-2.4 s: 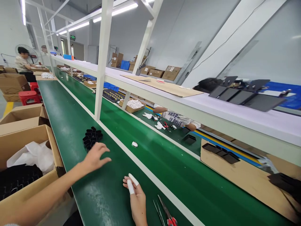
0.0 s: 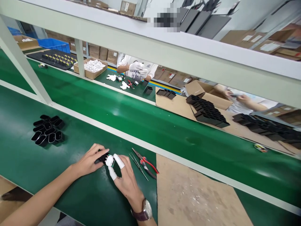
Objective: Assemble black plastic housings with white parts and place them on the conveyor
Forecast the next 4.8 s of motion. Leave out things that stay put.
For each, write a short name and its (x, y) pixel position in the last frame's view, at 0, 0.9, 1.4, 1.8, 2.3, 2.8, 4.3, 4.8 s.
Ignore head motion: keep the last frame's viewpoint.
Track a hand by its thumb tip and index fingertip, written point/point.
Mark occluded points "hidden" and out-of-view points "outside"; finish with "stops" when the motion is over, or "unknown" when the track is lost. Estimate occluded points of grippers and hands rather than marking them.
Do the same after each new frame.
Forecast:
black plastic housing: (102, 158) (102, 161) (108, 163) stops
small white part: (110, 161) (105, 160) (110, 164) (108, 164) (107, 163) (107, 164) stops
metal tweezers: (139, 166) (139, 166) (139, 166) (122, 166) (116, 166) stops
left hand: (102, 160)/(110, 150) (105, 165)/(111, 157) (104, 168)/(110, 166) (106, 167)/(109, 161) (106, 167)/(109, 155) (106, 167)/(109, 155) (108, 173)/(111, 153) (107, 173)/(112, 153)
right hand: (113, 166)/(114, 154) (108, 168)/(107, 164) (122, 164)/(121, 157) (128, 170)/(123, 164) (124, 173)/(118, 173) (124, 172)/(119, 174) (125, 175)/(119, 176) (125, 177)/(118, 176)

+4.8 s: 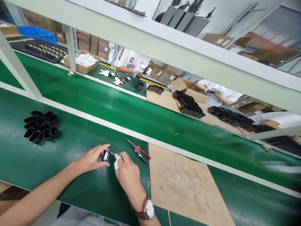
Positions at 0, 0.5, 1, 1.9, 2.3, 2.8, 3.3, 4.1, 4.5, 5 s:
black plastic housing: (105, 156) (104, 157) (107, 156) (114, 154) (106, 156) (106, 157) (111, 159) (118, 110) (127, 113) (127, 113)
small white part: (106, 155) (106, 155) (110, 155) (118, 153) (111, 155) (110, 156) (115, 156) (118, 109) (127, 111) (127, 111)
metal tweezers: (114, 155) (113, 158) (126, 152) (113, 158) (112, 157) (114, 155) (123, 149) (130, 153) stops
left hand: (107, 163)/(110, 145) (105, 161)/(112, 145) (106, 161)/(111, 157) (104, 155)/(111, 146) (104, 160)/(111, 148) (104, 159)/(111, 147) (107, 163)/(111, 156) (106, 111)/(103, 111) (97, 131)/(98, 128) (63, 135)/(62, 136)
right hand: (123, 164)/(117, 164) (121, 165)/(115, 165) (131, 155)/(127, 150) (123, 164)/(120, 167) (117, 161)/(116, 163) (122, 159)/(119, 159) (127, 153)/(124, 147) (117, 158)/(113, 154) (120, 159)/(113, 156) (117, 158)/(111, 154)

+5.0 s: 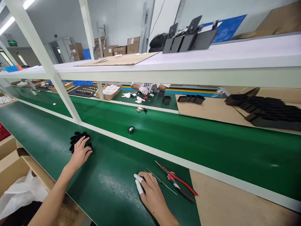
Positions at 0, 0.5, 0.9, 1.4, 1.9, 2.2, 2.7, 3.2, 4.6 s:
black plastic housing: (88, 147) (122, 156) (122, 156) (125, 155) stops
left hand: (92, 151)/(91, 151) (125, 164)/(124, 145) (125, 163)/(123, 146) (134, 181)/(141, 181) (131, 172)/(137, 173) (130, 171)/(135, 173) (129, 171)/(133, 171) (132, 177)/(131, 182) (133, 178)/(129, 181)
right hand: (141, 182)/(134, 175) (131, 182)/(127, 179) (120, 183)/(116, 181) (119, 186)/(114, 178) (122, 179)/(119, 175) (127, 173)/(126, 178) (136, 167)/(127, 170) (129, 173)/(125, 166) (124, 179)/(125, 163)

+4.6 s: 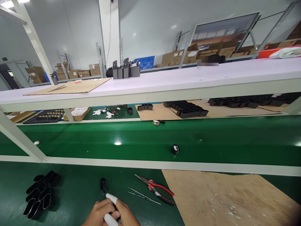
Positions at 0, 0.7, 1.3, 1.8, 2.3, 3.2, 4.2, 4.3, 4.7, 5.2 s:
metal tweezers: (144, 196) (144, 196) (144, 196) (144, 196) (144, 196) (144, 196) (136, 188) (135, 188) (136, 188) (139, 183)
left hand: (116, 212)/(113, 219) (116, 212)/(112, 219) (116, 212)/(111, 219) (118, 214)/(112, 219) (119, 215)/(114, 220) (111, 211)/(116, 216) (112, 208)/(118, 207) stops
right hand: (107, 219)/(106, 195) (107, 219)/(106, 195) (108, 219)/(106, 195) (109, 220)/(106, 198) (110, 218)/(106, 200) (106, 219)/(105, 194) (142, 190)/(141, 192) (142, 191)/(141, 194) (142, 190)/(141, 194) (147, 187)/(144, 186)

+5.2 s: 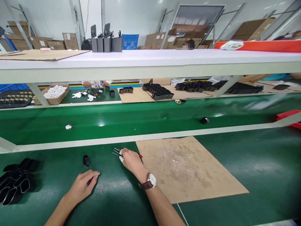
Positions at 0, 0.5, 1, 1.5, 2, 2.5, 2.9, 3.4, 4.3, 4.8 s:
metal tweezers: (118, 154) (125, 159) stops
black plastic housing: (86, 160) (86, 160) (86, 160) (86, 160) (86, 160) (89, 171) (91, 173) (91, 173) (91, 175) (93, 176)
small white part: (69, 127) (69, 127) (86, 126) (119, 145) (105, 184) (93, 177) (92, 174) (82, 177) (63, 188) (63, 186)
left hand: (96, 176)/(101, 174) (93, 174)/(97, 173) (88, 128)/(84, 122) (107, 147)/(106, 140) (87, 159)/(83, 147) (95, 178)/(92, 160) (93, 177)/(94, 162) (93, 180)/(91, 159) (91, 180)/(90, 161) (95, 182)/(94, 162)
right hand: (124, 156)/(122, 155) (113, 158)/(111, 156) (104, 170)/(104, 169) (107, 163)/(104, 160) (101, 181)/(102, 163) (107, 178)/(102, 170) (109, 177)/(103, 169) (105, 174)/(102, 166) (97, 177)/(92, 172) (98, 181)/(91, 173)

